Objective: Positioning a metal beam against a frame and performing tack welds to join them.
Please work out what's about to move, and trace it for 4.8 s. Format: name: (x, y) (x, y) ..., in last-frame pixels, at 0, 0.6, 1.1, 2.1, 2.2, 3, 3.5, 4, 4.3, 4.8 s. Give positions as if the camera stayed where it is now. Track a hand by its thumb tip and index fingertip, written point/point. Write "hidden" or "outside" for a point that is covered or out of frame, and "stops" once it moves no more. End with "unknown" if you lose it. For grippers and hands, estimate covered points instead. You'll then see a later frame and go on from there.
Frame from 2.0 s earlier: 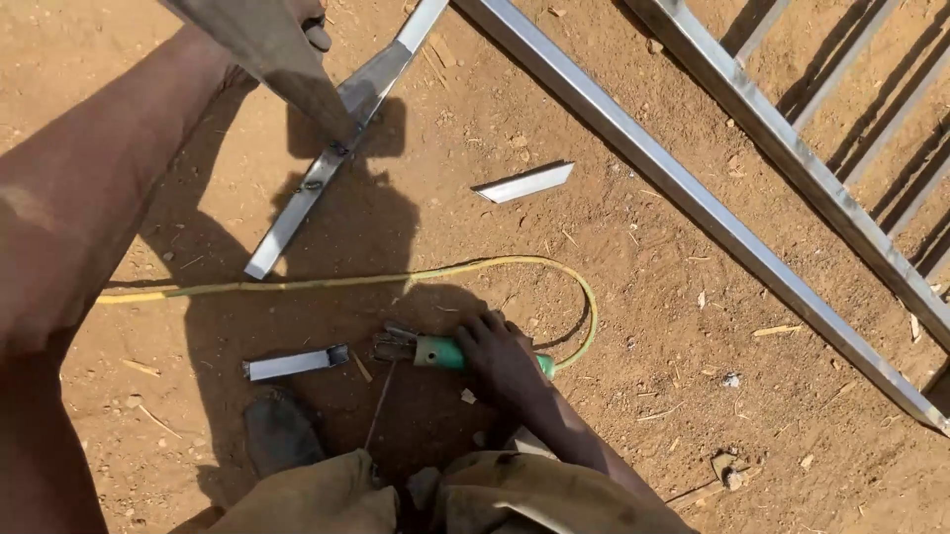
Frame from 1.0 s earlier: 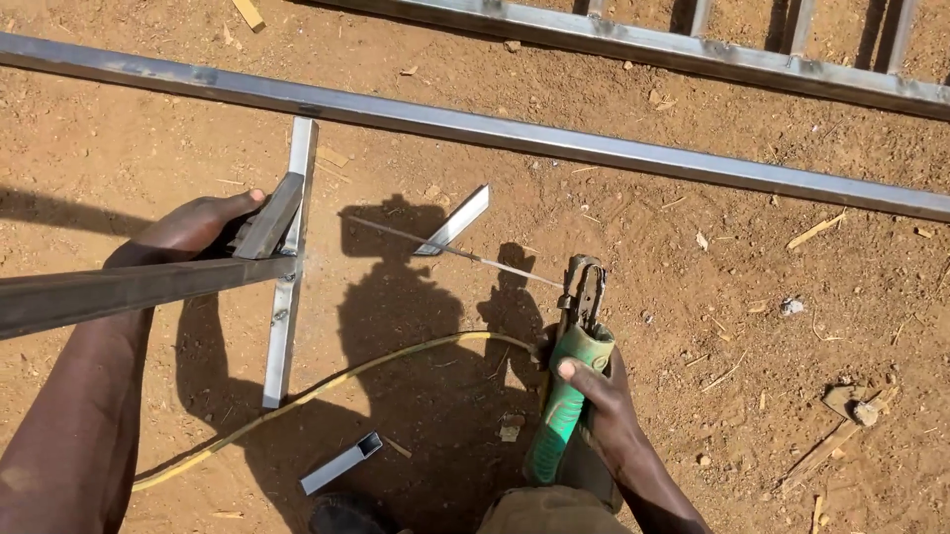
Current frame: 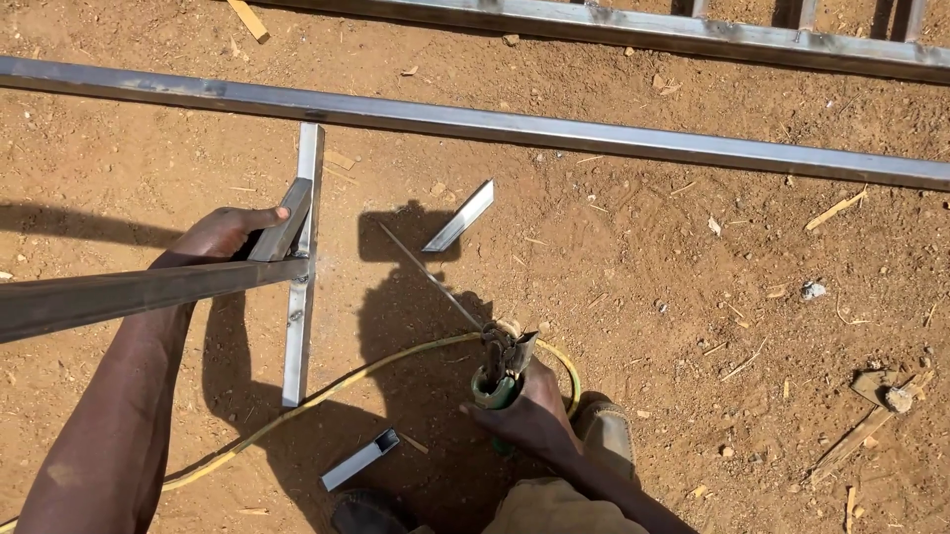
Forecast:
green-handled welding electrode holder: (500, 377) (513, 368) (484, 368) (456, 348) (458, 339) (464, 339) (452, 341) stops
short mitred steel tube brace: (283, 221) (311, 220) (296, 218) (273, 226) (266, 226) (275, 224) stops
left hand: (285, 215)/(288, 229) (302, 214)/(313, 226) (283, 211)/(299, 218) (269, 234)/(279, 228) (241, 266)/(271, 213) (242, 267)/(271, 217) (271, 256)/(278, 218) (280, 263)/(281, 217) (285, 227)/(286, 222) (273, 211)/(285, 219)
right hand: (462, 404)/(484, 379) (481, 390)/(492, 378) (446, 389)/(470, 367) (425, 351)/(448, 337) (426, 342)/(450, 331) (437, 329)/(460, 323) (424, 337)/(448, 330) stops

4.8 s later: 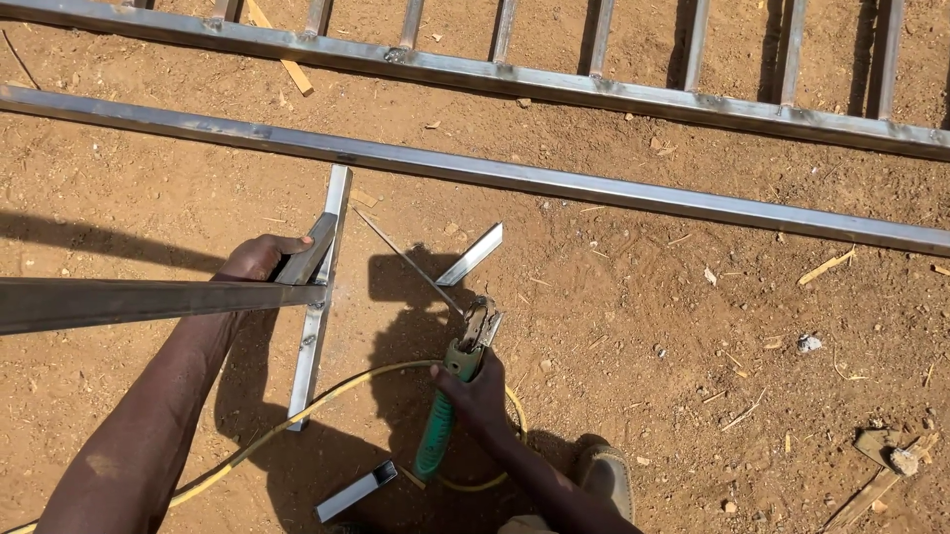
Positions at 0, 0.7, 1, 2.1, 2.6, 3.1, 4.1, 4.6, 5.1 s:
green-handled welding electrode holder: (457, 372) (456, 374) (457, 375) (478, 363) (485, 360) (468, 376) (472, 380) (461, 384) (465, 404)
short mitred steel tube brace: (309, 249) (310, 252) (310, 252) (277, 222) stops
left hand: (304, 242)/(313, 250) (310, 240)/(316, 255) (306, 244)/(305, 257) (187, 242)/(180, 277) (198, 241)/(184, 284) (222, 255)/(224, 267) (219, 256)/(187, 269) (220, 257)/(219, 279) (218, 260)/(215, 280)
right hand: (432, 369)/(455, 363) (431, 370)/(451, 363) (431, 370)/(451, 364) (449, 359)/(494, 344) (459, 357)/(513, 347) (438, 371)/(505, 354) (443, 376)/(503, 355) (438, 382)/(493, 359) (435, 413)/(488, 385)

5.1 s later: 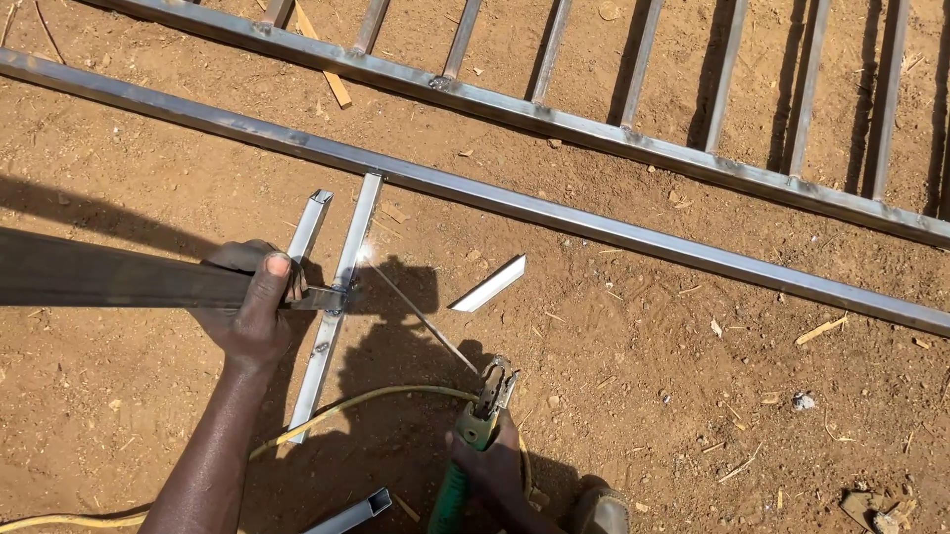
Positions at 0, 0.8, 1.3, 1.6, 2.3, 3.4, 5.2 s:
green-handled welding electrode holder: (473, 430) (475, 465) (474, 470) (470, 465) (477, 466) (522, 461) hidden
short mitred steel tube brace: (307, 228) (307, 228) (307, 228) (307, 228) (307, 228) (307, 228) (330, 252)
left hand: (282, 257)/(274, 278) (282, 253)/(271, 268) (282, 250)/(268, 264) (283, 253)/(271, 268) (286, 250)/(271, 267) (293, 258)/(274, 272) (330, 270)/(332, 268)
right hand: (445, 437)/(496, 413) (445, 477)/(464, 446) (442, 483)/(463, 455) (440, 479)/(459, 451) (445, 479)/(473, 446) (497, 463)/(522, 437) unknown

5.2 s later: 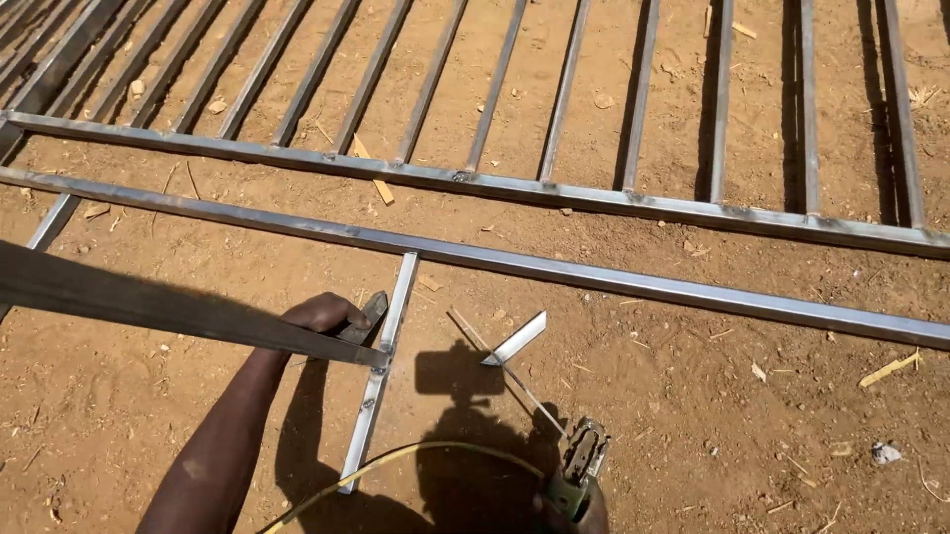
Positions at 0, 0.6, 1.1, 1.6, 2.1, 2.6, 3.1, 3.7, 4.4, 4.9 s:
green-handled welding electrode holder: hidden (558, 497) (554, 495) (547, 495) (543, 492) (543, 490) (539, 490) (532, 480) (519, 466) (509, 452)
short mitred steel tube brace: (364, 319) (382, 315) (383, 315) (371, 318) (368, 320) (383, 318) (388, 315) (379, 318) (375, 320) (386, 317)
left hand: (364, 334)/(368, 333) (377, 328)/(389, 328) (375, 318)/(375, 332) (350, 325)/(366, 317) (345, 325)/(361, 319) (338, 347)/(365, 322) (352, 330)/(376, 317) (363, 319)/(371, 318) (345, 326)/(357, 319) (334, 338)/(361, 320)

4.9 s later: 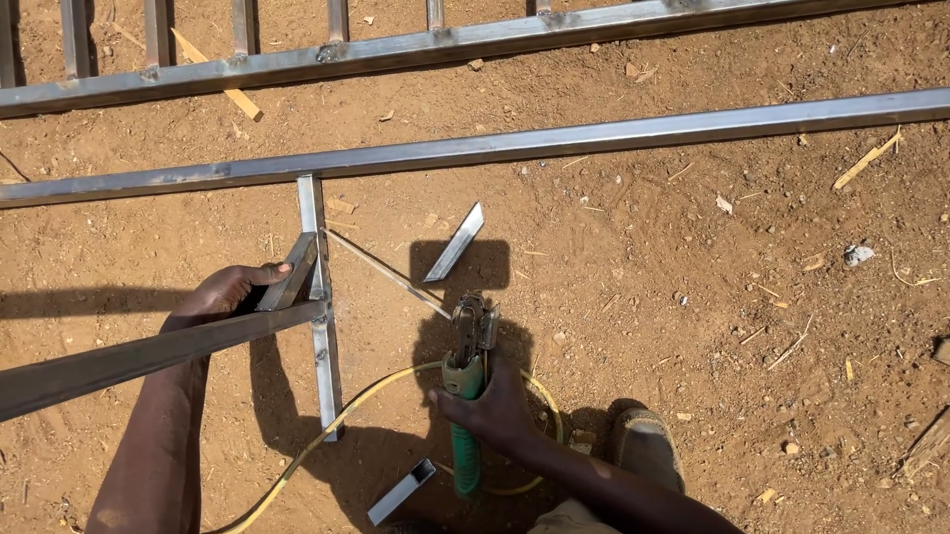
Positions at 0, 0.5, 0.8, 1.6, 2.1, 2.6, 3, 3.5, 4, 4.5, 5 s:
left hand: (246, 308)/(273, 277) (268, 285)/(281, 271) (268, 287)/(282, 274) (285, 273)/(299, 280) (274, 284)/(289, 280) (277, 274)/(290, 277) (281, 275)/(297, 276) (273, 292)/(293, 276) (228, 325)/(280, 283) (277, 275)/(293, 269) (250, 316)/(276, 287)
right hand: (432, 392)/(456, 355) (431, 392)/(449, 374) (431, 394)/(449, 376) (427, 395)/(440, 384) (424, 391)/(440, 370) (421, 391)/(442, 358) (425, 391)/(445, 357) (429, 389)/(443, 372) (429, 393)/(444, 381) stops

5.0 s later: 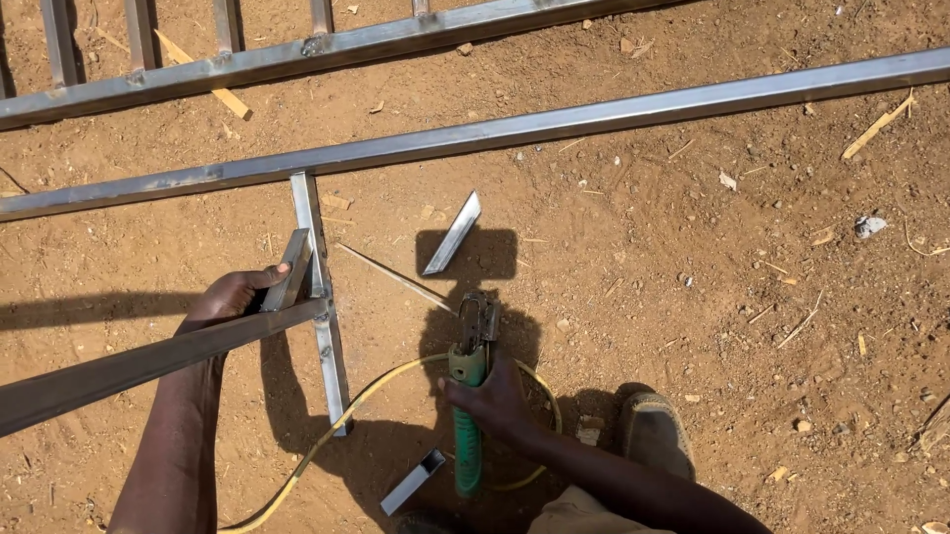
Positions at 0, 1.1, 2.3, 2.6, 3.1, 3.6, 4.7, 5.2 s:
green-handled welding electrode holder: (469, 377) (472, 375) (471, 371) (464, 371) (447, 372) stops
left hand: (247, 313)/(271, 283) (278, 254)/(281, 269) (252, 306)/(276, 288) (256, 281)/(283, 271) (249, 299)/(272, 275) (233, 306)/(267, 275) (242, 311)/(272, 279) (261, 293)/(282, 273)
right hand: (433, 385)/(448, 375) (446, 382)/(478, 332) (440, 380)/(473, 334) (438, 383)/(470, 329) (415, 382)/(427, 378) (415, 390)/(444, 347) (414, 388)/(424, 382) (414, 383)/(431, 361)

